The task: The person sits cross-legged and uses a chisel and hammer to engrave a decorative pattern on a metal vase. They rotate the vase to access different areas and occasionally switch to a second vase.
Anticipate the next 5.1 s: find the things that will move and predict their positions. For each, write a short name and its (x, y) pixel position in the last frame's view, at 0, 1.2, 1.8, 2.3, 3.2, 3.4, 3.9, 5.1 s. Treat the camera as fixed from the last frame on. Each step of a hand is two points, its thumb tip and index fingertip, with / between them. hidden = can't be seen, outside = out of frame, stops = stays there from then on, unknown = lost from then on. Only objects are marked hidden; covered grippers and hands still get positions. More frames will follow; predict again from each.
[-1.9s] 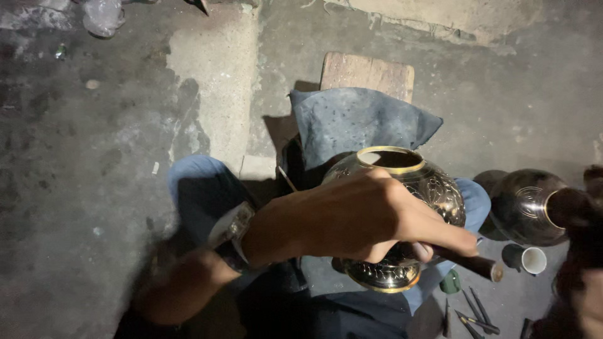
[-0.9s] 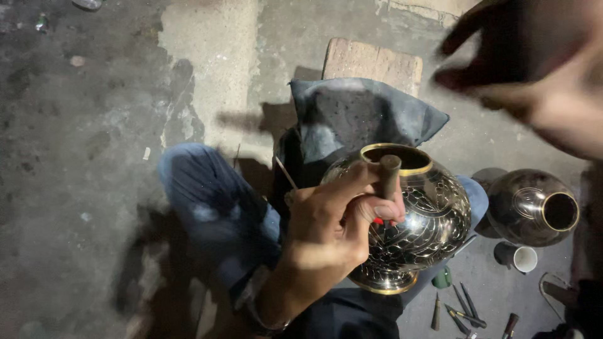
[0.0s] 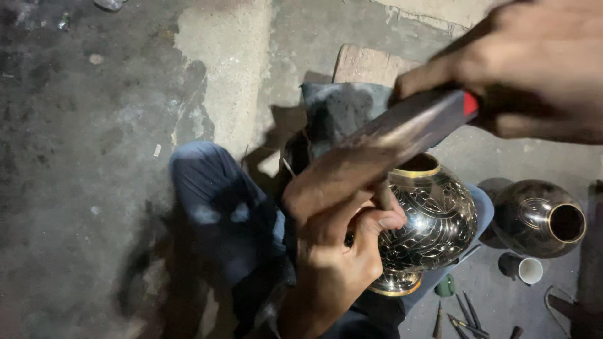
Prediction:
engraving chisel: (385, 196) (444, 227) (417, 159) (434, 179) (378, 161) (363, 164) (368, 166) (401, 170)
flat wooden mallet with red tape: (386, 146) (538, 205) (583, 140) (525, 159) (400, 92) (359, 84) (377, 83) (457, 53)
left hand: (384, 200)/(386, 203) (416, 224)/(437, 219) (401, 177)/(422, 165) (389, 175)/(435, 160) (379, 169)/(384, 170) (379, 170)/(372, 172) (386, 176)/(379, 176) (406, 190)/(413, 179)
right hand: (503, 109)/(424, 105) (518, 196)/(529, 162) (528, 154)/(530, 142) (519, 156)/(518, 139) (492, 80)/(460, 52) (459, 61)/(438, 43) (456, 89)/(410, 57) (464, 112)/(471, 60)

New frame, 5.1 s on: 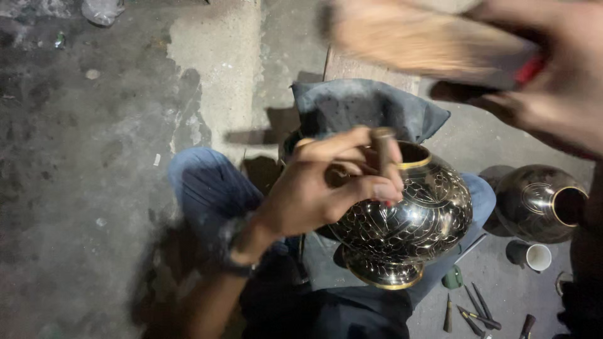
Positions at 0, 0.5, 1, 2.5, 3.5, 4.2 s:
engraving chisel: (384, 162) (427, 168) (437, 183) (340, 180) (334, 192) (402, 172)
flat wooden mallet with red tape: (433, 42) (579, 102) (565, 126) (287, 117) (298, 126) (547, 45)
left hand: (391, 181)/(397, 170) (391, 170)/(432, 148) (391, 185)/(439, 178) (351, 187)/(348, 189) (349, 201)/(351, 195) (388, 184)/(408, 170)
right hand: (446, 100)/(448, 47) (523, 116)/(526, 109) (516, 140)/(521, 114) (393, 81)/(334, 52) (382, 76)/(319, 49) (486, 111)/(464, 59)

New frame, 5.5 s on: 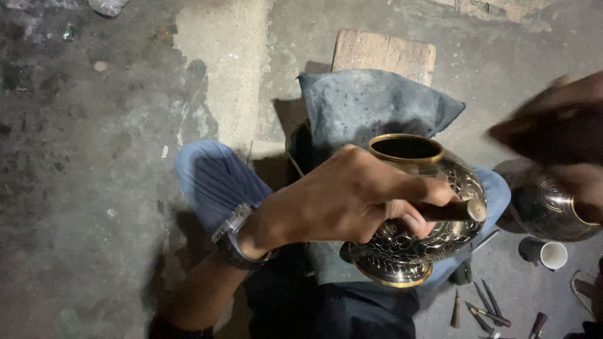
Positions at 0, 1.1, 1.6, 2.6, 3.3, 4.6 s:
engraving chisel: (448, 211) (427, 184) (398, 189) (347, 202) (354, 212) (279, 243)
flat wooden mallet with red tape: (556, 134) (569, 64) (416, 129) (308, 156) (333, 180) hidden
left hand: (416, 199)/(443, 197) (400, 194)/(434, 163) (378, 198)/(401, 165) (369, 208)/(362, 208) (372, 214)/(373, 216) (303, 239)/(291, 243)
right hand: (514, 157)/(502, 112) (511, 108)/(507, 67) (514, 115)/(449, 78) (432, 94)/(386, 98) (450, 91)/(395, 89) (477, 246)/(481, 217)

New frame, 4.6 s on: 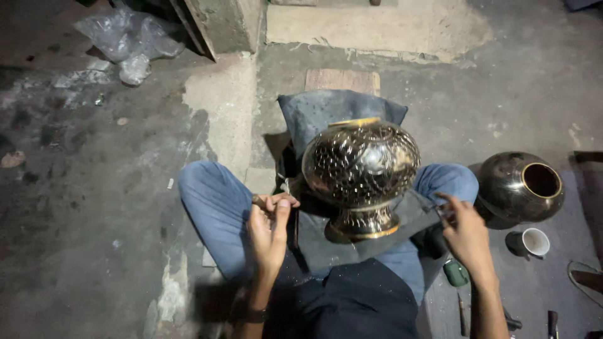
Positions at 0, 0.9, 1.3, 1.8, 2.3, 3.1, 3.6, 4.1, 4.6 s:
engraved black and brass footed vase: (361, 174) (361, 174) (361, 174) (348, 105) (347, 101) (347, 104) (351, 191) (360, 210) (360, 210)
engraving chisel: (265, 205) (273, 213) (275, 216) (271, 209) (267, 203) (277, 134) (277, 197) (279, 214) (275, 220)
grey padding cloth: (344, 118) (344, 122) (345, 119) (341, 172) (341, 109) stops
knotted beige rope: (284, 188) (284, 188) (284, 188) (284, 188) (284, 188) (284, 188) (284, 188) (284, 188) (399, 148)
left hand: (284, 200)/(275, 207) (326, 235)/(288, 203) (330, 246)/(291, 206) (320, 182)/(287, 160) (291, 199)/(282, 203) (303, 126)/(297, 131) (302, 215)/(290, 186) (301, 229)/(292, 195) (289, 222)/(294, 191)
right hand: (441, 217)/(439, 191) (388, 237)/(408, 209) (389, 236)/(405, 212) (371, 174)/(388, 154) (442, 154)/(436, 151) (412, 73)/(396, 67) (389, 236)/(431, 155) (407, 239)/(420, 185) (399, 166)/(401, 151)

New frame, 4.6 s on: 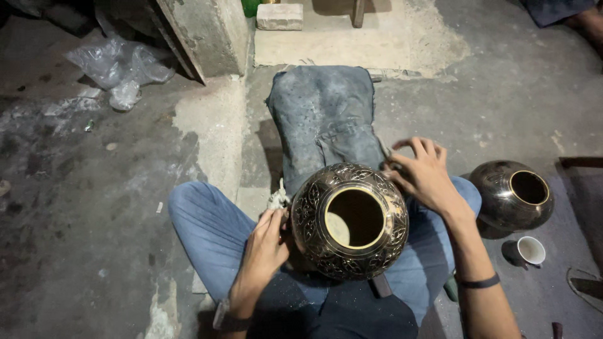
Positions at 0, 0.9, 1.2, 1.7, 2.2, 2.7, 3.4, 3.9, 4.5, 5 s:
engraved black and brass footed vase: (350, 222) (350, 222) (350, 222) (350, 222) (350, 222) (350, 222) (350, 222) (350, 222) (346, 206) (364, 210)
engraving chisel: (264, 236) (253, 248) (257, 210) (267, 216) (266, 220) (259, 223) (253, 216) (250, 223) (272, 227) (261, 206)
knotted beige rope: (388, 160) (341, 259) (350, 217) (351, 216) (355, 207) (349, 189) (343, 187) (330, 224) (341, 214) (322, 211)
left hand: (279, 238)/(282, 205) (290, 251)/(270, 251) (295, 217)/(282, 201) (293, 219)/(277, 210) (290, 225)/(272, 223) (293, 230)/(280, 203) (295, 233)/(278, 207) (298, 245)/(277, 208) (323, 255)/(288, 196) (258, 220)/(270, 208)
right hand: (387, 175)/(388, 160) (388, 281)/(393, 264) (410, 228)/(416, 216) (411, 202)/(412, 181) (423, 177)/(421, 167) (405, 251)/(407, 239) (410, 241)/(416, 234) (396, 239)/(406, 221) (384, 249)/(401, 181) (389, 261)/(386, 248)

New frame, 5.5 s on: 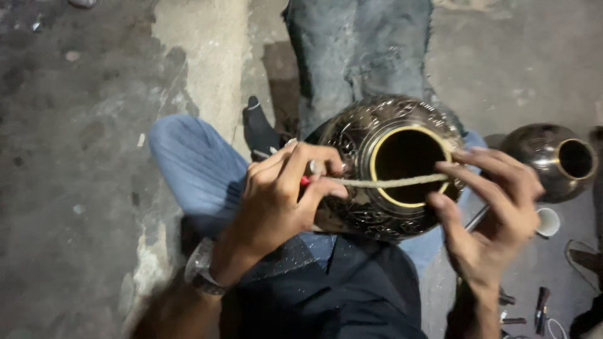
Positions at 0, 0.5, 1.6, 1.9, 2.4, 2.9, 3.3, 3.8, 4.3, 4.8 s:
engraving chisel: (314, 171) (262, 112) (425, 188) (441, 191) (445, 206) (441, 233) (450, 230) (455, 227) (441, 215) (392, 182)
flat wooden mallet with red tape: hidden hidden (533, 223) (549, 242) (554, 273) (537, 254) (529, 251) (531, 254) (534, 237) (532, 225)
knotted beige rope: (391, 183) (422, 165) stops
left hand: (341, 179)/(331, 166) (274, 132)/(273, 100) (404, 194)/(444, 174) (410, 196)/(460, 178) (410, 189)/(462, 200) (420, 212)/(463, 222) (434, 199)/(493, 209) (416, 211)/(481, 208) (405, 185)/(455, 202) (389, 194)/(404, 169)
right hand: (443, 188)/(457, 171) (465, 201)/(473, 182) (528, 225)/(546, 204) (548, 234)/(539, 225) (552, 230)/(546, 218) (544, 242)/(540, 228) (536, 238)/(535, 223) (541, 243)/(539, 224) (540, 247)/(538, 227) (539, 231)/(534, 208)

